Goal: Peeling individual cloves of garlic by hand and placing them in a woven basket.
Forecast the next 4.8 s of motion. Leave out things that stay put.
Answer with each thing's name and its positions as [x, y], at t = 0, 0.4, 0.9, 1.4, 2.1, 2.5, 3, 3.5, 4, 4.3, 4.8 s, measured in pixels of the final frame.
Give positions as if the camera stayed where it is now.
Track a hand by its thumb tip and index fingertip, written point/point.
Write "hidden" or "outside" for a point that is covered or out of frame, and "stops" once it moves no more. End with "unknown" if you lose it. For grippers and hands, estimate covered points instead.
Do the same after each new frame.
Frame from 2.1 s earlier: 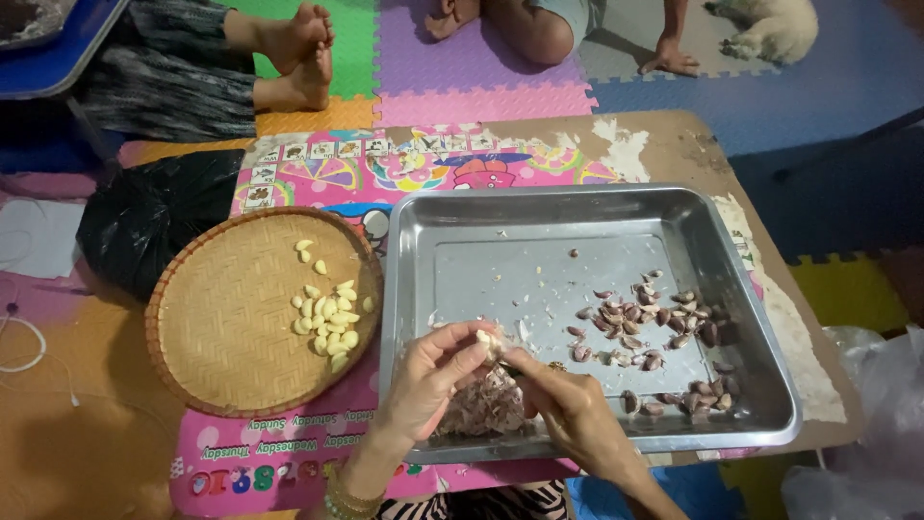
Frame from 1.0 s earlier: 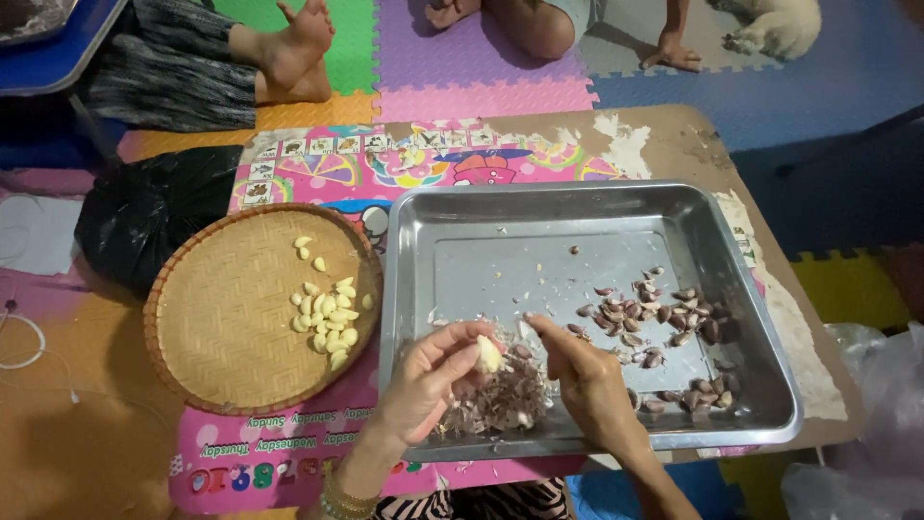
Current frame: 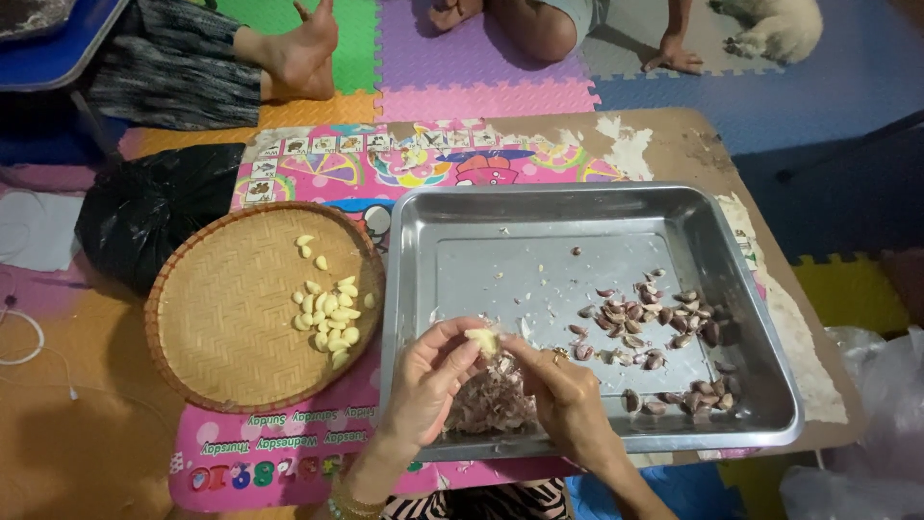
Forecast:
pale garlic clove: [482, 341] [491, 359] [480, 340] [482, 339] [487, 352] [494, 353] [510, 371] [515, 364] [509, 360] [507, 362] [511, 340]
small paring knife: [511, 361] [515, 359] [521, 356] hidden hidden [546, 349] [542, 370] [550, 376] [548, 365] [543, 376] [557, 354]
left hand: [476, 349]/[482, 329] [482, 363]/[493, 338] [470, 341]/[472, 317] [475, 346]/[476, 330] [480, 353]/[489, 336] [490, 364]/[494, 335] [510, 389]/[506, 361] [500, 371]/[503, 362] [503, 374]/[505, 351] [506, 379]/[506, 352] [505, 350]/[514, 328]
right hand: [543, 375]/[510, 343] [545, 358]/[523, 328] [524, 374]/[525, 353] [526, 373]/[503, 346] [538, 361]/[525, 331] [546, 357]/[546, 311] [507, 388]/[511, 372] [515, 403]/[504, 353] [517, 376]/[509, 349] [521, 378]/[507, 344] [524, 355]/[517, 342]

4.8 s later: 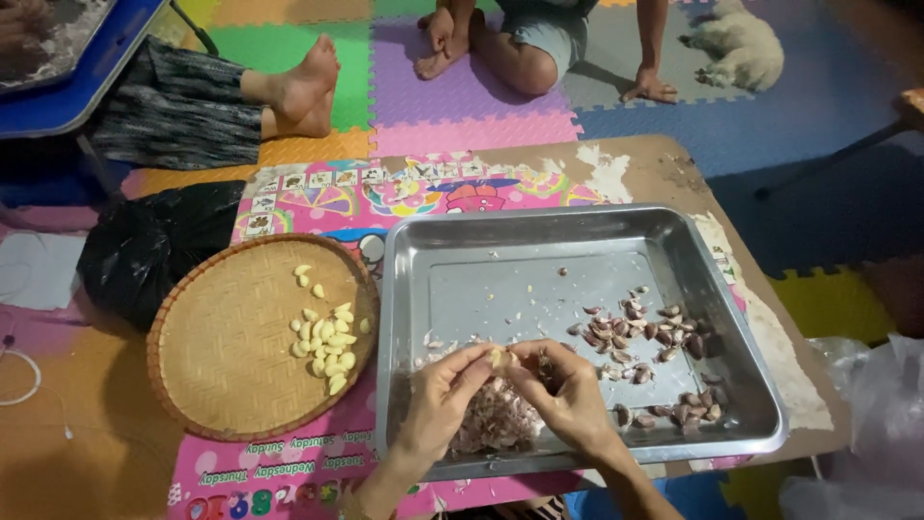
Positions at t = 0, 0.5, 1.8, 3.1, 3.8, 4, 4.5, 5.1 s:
pale garlic clove: [498, 357] [502, 357] [487, 362] [474, 357] [473, 354] [473, 354] [475, 358] [480, 361]
small paring knife: [541, 368] [541, 369] [547, 374] [494, 371] [494, 370] [494, 370] [499, 375] [504, 375]
left hand: [492, 366]/[501, 345] [496, 371]/[502, 347] [474, 368]/[480, 355] [470, 363]/[473, 348] [467, 363]/[468, 350] [469, 365]/[468, 350] [468, 367]/[470, 356] [473, 372]/[474, 363]
right hand: [511, 370]/[504, 358] [512, 370]/[509, 362] [516, 379]/[535, 391] [499, 392]/[498, 355] [500, 389]/[493, 354] stops

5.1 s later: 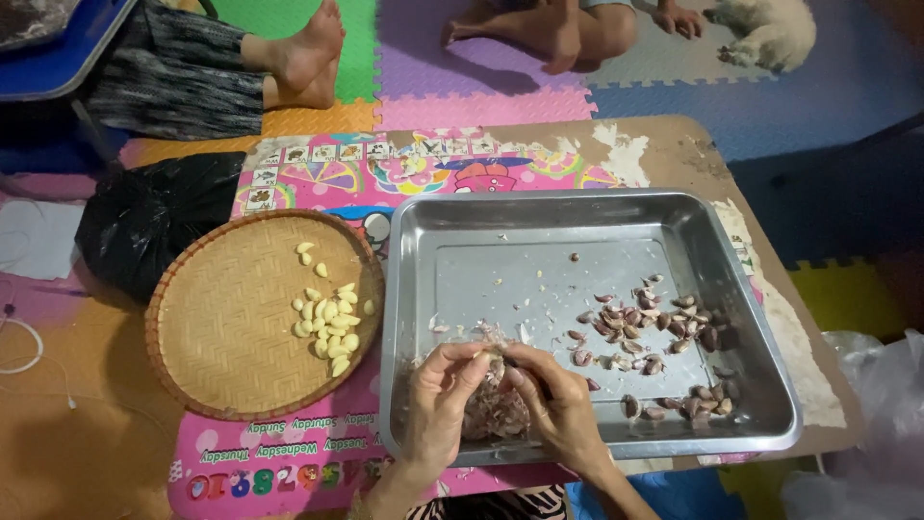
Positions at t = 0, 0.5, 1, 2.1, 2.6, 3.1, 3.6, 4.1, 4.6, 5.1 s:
left hand: [484, 362]/[485, 353] [474, 360]/[480, 344] [475, 366]/[479, 334] [479, 366]/[481, 336] [478, 372]/[480, 342] [476, 367]/[479, 335] [476, 366]/[480, 334] [479, 369]/[479, 337] [483, 366]/[486, 338] [482, 367]/[488, 347]
right hand: [511, 376]/[504, 347] [528, 366]/[515, 342] [507, 391]/[500, 353] [510, 389]/[501, 351] [507, 387]/[499, 351] [512, 384]/[494, 348] [508, 386]/[495, 349] [509, 382]/[499, 349] [511, 377]/[500, 354] [519, 378]/[505, 348]

